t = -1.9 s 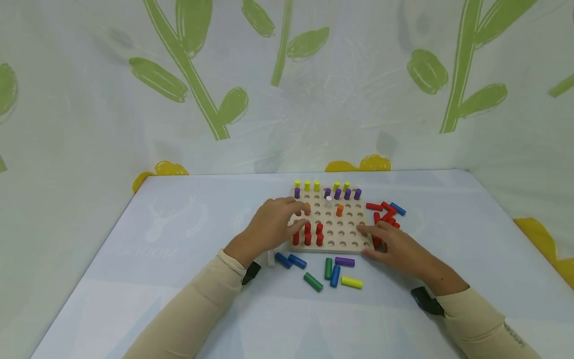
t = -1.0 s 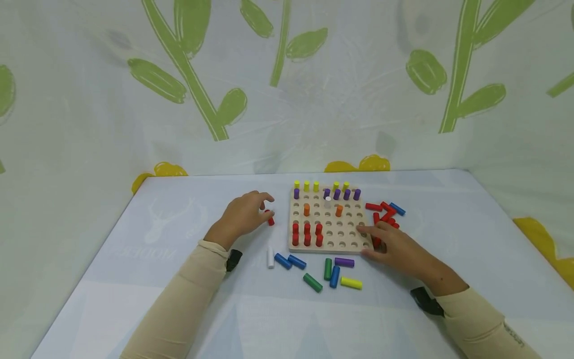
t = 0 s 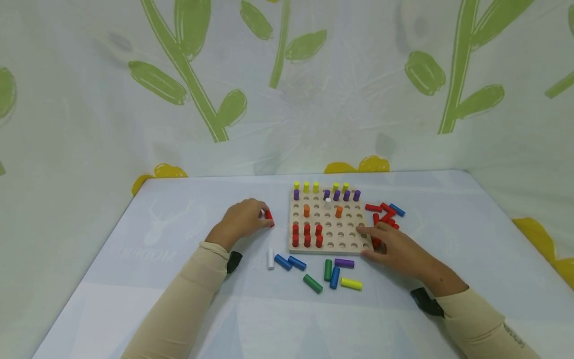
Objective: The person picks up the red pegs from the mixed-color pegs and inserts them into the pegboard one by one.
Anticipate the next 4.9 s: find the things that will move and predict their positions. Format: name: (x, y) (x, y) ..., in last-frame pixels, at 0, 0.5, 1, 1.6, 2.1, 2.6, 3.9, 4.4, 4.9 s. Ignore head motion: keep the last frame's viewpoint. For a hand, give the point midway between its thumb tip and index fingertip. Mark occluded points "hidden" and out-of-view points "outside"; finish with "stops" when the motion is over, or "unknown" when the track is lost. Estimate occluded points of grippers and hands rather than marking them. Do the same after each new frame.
red wooden peg: (268, 216) (270, 215) (271, 214) (272, 215) (276, 216) (284, 217) (291, 216) (297, 214) (308, 212)
left hand: (268, 222) (269, 222) (271, 221) (273, 221) (277, 222) (285, 221) (294, 220) (300, 219) (311, 218)

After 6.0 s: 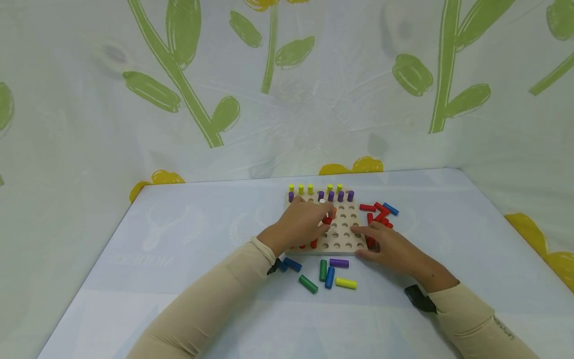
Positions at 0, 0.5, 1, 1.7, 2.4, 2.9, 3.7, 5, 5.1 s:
left hand: (330, 225) (330, 228) (328, 230) (326, 232) (304, 232) (290, 232) (288, 239) stops

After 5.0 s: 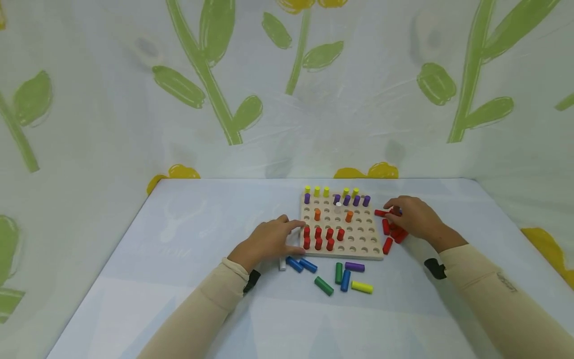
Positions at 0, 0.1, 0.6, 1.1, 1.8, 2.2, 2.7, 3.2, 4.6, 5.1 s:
red wooden peg: (382, 213) (382, 213) (381, 213) (381, 211) (382, 203) (380, 204) (371, 211) (362, 218) (345, 242) (344, 243)
right hand: (384, 216) (383, 215) (379, 215) (379, 215) (377, 211) (374, 207) (366, 215) (358, 221) (341, 244) (341, 247)

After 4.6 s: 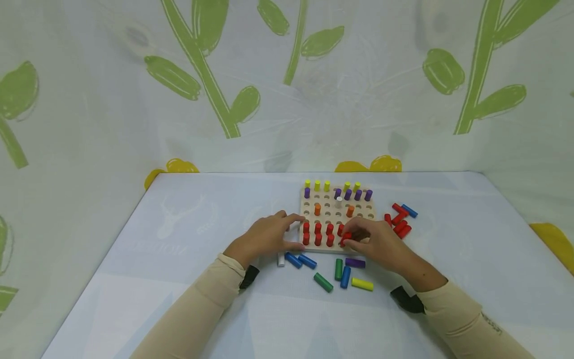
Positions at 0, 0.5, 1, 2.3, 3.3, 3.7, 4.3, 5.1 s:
right hand: (342, 241) (341, 244) (341, 245) (342, 240) (370, 215) (379, 211) (387, 214) (382, 219)

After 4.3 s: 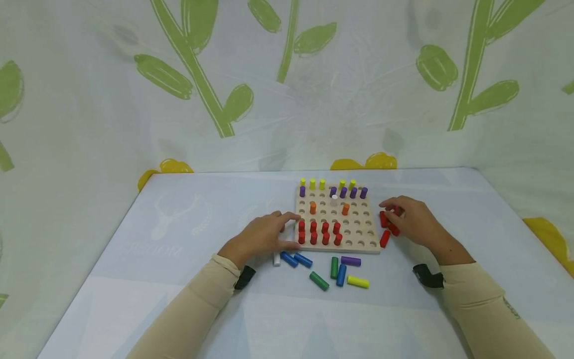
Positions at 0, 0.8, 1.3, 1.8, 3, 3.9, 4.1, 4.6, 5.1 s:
red wooden peg: (383, 219) (380, 218) (380, 217) (382, 217) (373, 214) (360, 219) (357, 221) (352, 225) (350, 228)
right hand: (382, 212) (378, 217) (377, 221) (379, 221) (369, 215) (356, 220) (355, 222) (349, 229) (347, 231)

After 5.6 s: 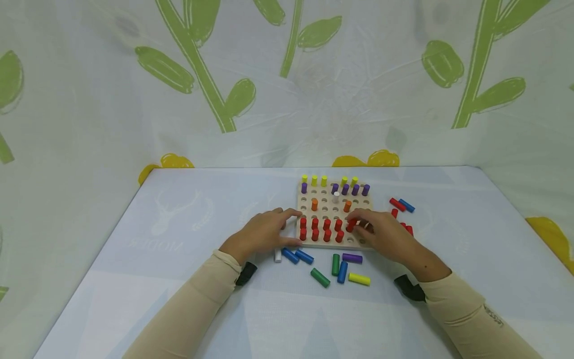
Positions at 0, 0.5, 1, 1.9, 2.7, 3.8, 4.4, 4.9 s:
right hand: (348, 228) (348, 229) (348, 229) (349, 227) (365, 216) (384, 211) (388, 214) (387, 216)

